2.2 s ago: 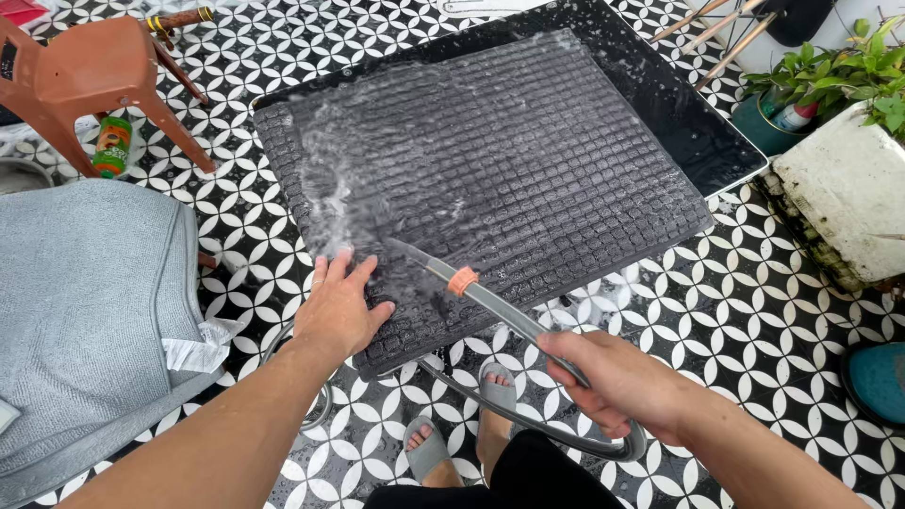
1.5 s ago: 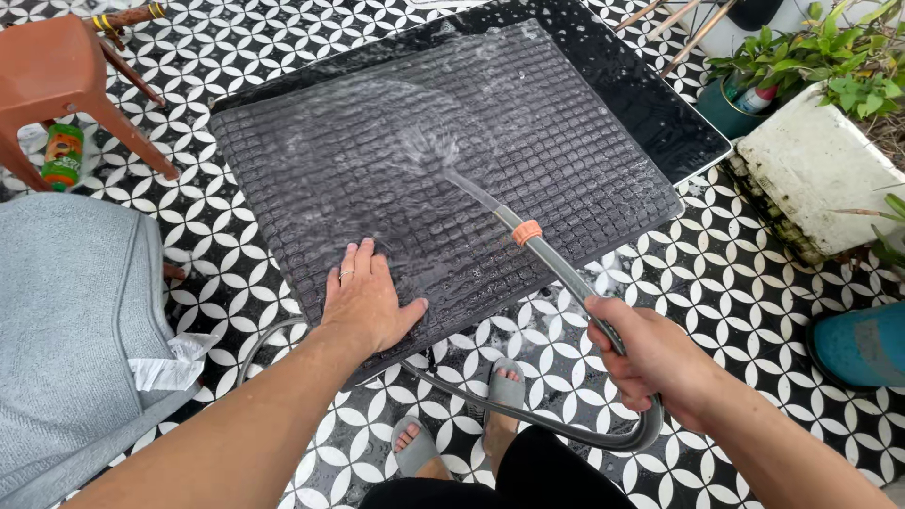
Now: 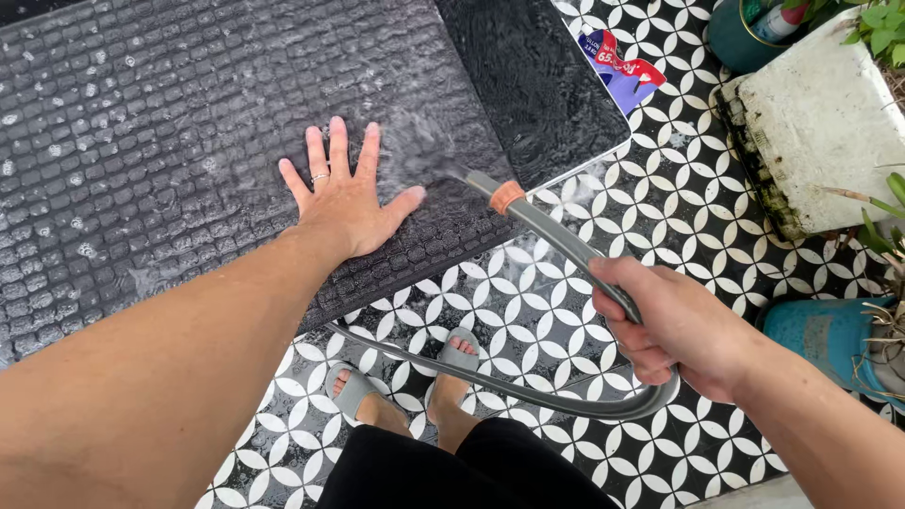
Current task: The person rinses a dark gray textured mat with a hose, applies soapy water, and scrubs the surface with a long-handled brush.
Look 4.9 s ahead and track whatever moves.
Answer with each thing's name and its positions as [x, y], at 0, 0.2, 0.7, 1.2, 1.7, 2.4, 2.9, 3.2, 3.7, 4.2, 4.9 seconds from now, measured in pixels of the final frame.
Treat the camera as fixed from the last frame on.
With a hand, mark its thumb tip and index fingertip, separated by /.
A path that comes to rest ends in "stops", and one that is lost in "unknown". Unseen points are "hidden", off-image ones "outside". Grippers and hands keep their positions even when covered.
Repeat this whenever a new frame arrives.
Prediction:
gray hose with orange collar: [566, 243] [536, 197] [558, 177] [535, 195] [428, 251] [432, 232] [433, 226] [429, 229] [439, 198] [534, 213] [594, 318]
left hand: [423, 197]/[370, 129] [413, 203]/[371, 132] [419, 206]/[350, 142] [392, 226]/[359, 160] [310, 271]/[243, 233] [333, 162]/[381, 181] [360, 163]/[388, 172] [349, 169]/[384, 177] [360, 138]/[390, 150] [462, 124]/[493, 149] [503, 218]/[498, 174]
right hand: [596, 263]/[624, 315] [564, 218]/[590, 272] [589, 200]/[618, 248] [571, 211]/[608, 256] [479, 261]/[526, 296] [456, 260]/[485, 305] [457, 256]/[484, 300] [455, 257]/[482, 301] [465, 227]/[486, 270] [491, 136]/[487, 196] [537, 207]/[540, 236]

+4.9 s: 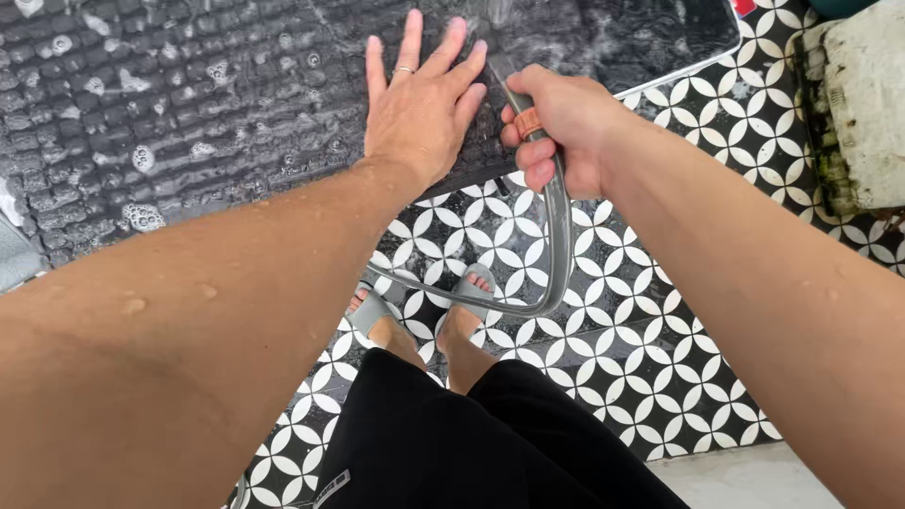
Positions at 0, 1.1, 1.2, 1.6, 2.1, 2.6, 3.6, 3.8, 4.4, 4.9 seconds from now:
gray hose with orange collar: [557, 212] [463, 283] [452, 278] [360, 277] [326, 299] [254, 417] outside outside outside outside
left hand: [475, 95]/[475, 41] [379, 177]/[375, 122] [328, 180]/[306, 123] [307, 192]/[294, 129] [188, 158]/[147, 120] [121, 320]/[100, 299] outside outside outside outside
right hand: [512, 78]/[512, 114] [390, 173]/[400, 207] [380, 164]/[387, 198] [254, 162]/[271, 196] [209, 205]/[233, 238] [136, 335]/[150, 365] outside outside outside outside

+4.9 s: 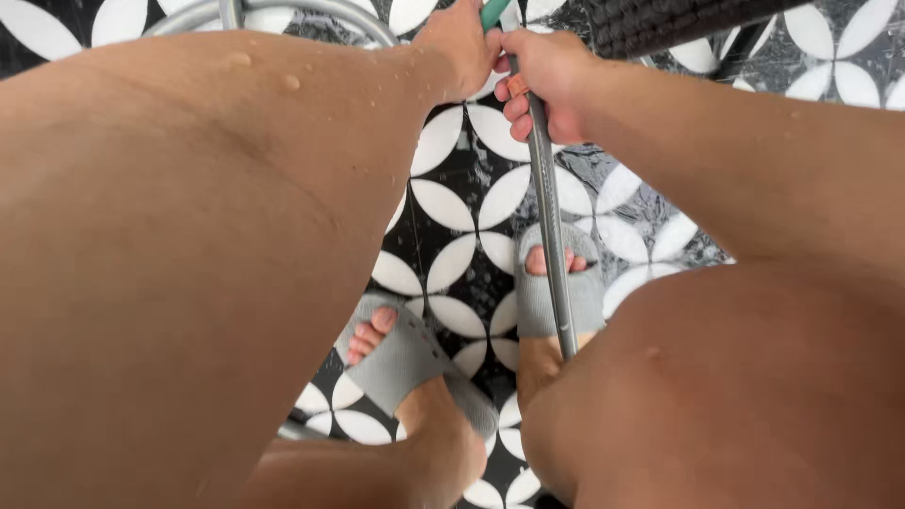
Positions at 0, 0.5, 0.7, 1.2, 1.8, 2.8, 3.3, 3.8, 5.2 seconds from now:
gray hose with orange collar: [546, 198] [657, 238] [719, 283] outside outside outside outside outside outside
green long-handled scrub brush: [492, 13] [586, 155] [604, 176] outside outside outside outside outside outside
left hand: [517, 92]/[526, 88] [560, 149]/[566, 144] [585, 155]/[591, 150] outside outside outside outside outside outside
right hand: [495, 44]/[505, 69] [614, 150]/[617, 175] [661, 183]/[656, 202] outside outside outside outside outside outside

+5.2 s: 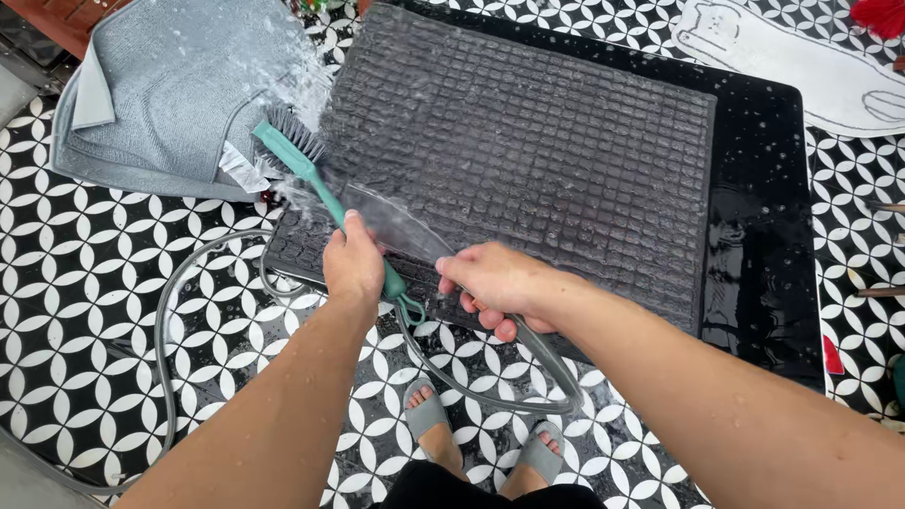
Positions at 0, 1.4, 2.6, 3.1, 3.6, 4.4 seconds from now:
gray hose with orange collar: [544, 356] [610, 437] [558, 432] [391, 395] [151, 407] outside
green long-handled scrub brush: [332, 205] [453, 228] [422, 210] [171, 336] outside outside
left hand: [353, 211]/[374, 235] [496, 241]/[490, 257] [454, 242]/[451, 254] [189, 360]/[193, 373] outside/[10, 493] outside
right hand: [445, 264]/[451, 295] [582, 314]/[566, 338] [502, 346]/[504, 379] [343, 341]/[369, 361] [221, 402]/[252, 401] [189, 291]/[207, 295]

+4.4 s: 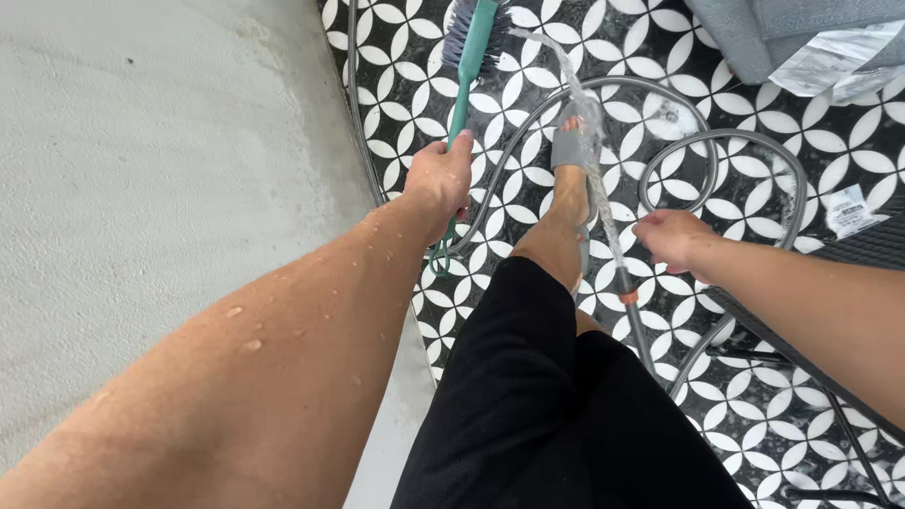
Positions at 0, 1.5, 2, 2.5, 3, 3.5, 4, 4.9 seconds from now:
green long-handled scrub brush: [460, 113] outside outside outside outside outside outside outside
dark gray textured mat: [855, 262] [855, 262] [855, 262] [855, 262] [855, 262] [855, 262] outside outside
left hand: [466, 132]/[469, 165] outside outside outside [850, 174]/[827, 152] outside outside outside
right hand: [634, 225]/[636, 230] outside outside outside outside outside outside outside

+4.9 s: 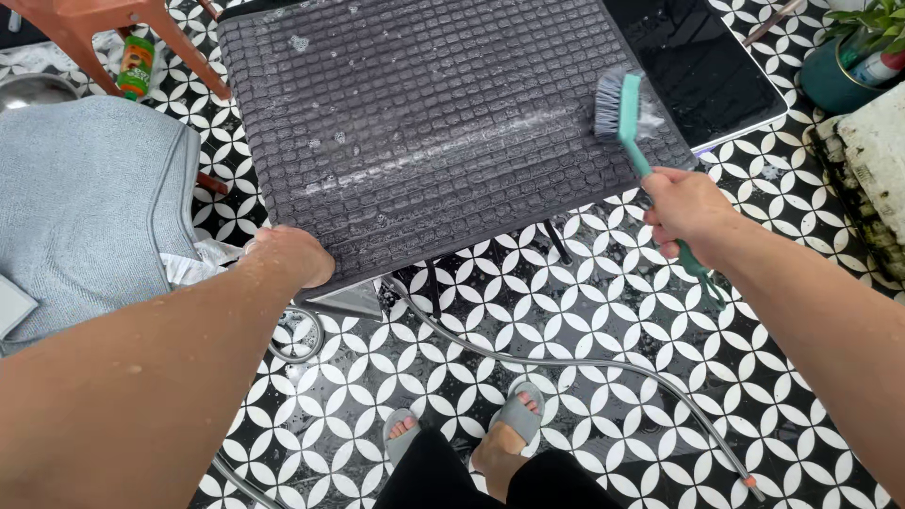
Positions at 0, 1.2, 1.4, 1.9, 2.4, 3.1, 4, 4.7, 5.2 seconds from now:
green long-handled scrub brush: [645, 173] [526, 178] [612, 176] [600, 181] [565, 176] [451, 233] [641, 121] [535, 133] [527, 134]
dark gray textured mat: [445, 134] [504, 150] stops
left hand: [312, 266]/[278, 241] [367, 282]/[293, 188] [376, 292]/[324, 220] [339, 255]/[296, 167] [332, 259]/[323, 162] [332, 262]/[328, 165] [423, 209]/[398, 144] [545, 189]/[470, 123] [538, 194]/[462, 127]
right hand: [633, 183]/[627, 175] [547, 196]/[542, 191] [592, 201]/[593, 194] [588, 191]/[589, 200] [549, 189]/[552, 192] [475, 250]/[489, 239] [626, 135]/[626, 143] [571, 136]/[571, 145] [567, 138]/[565, 143]

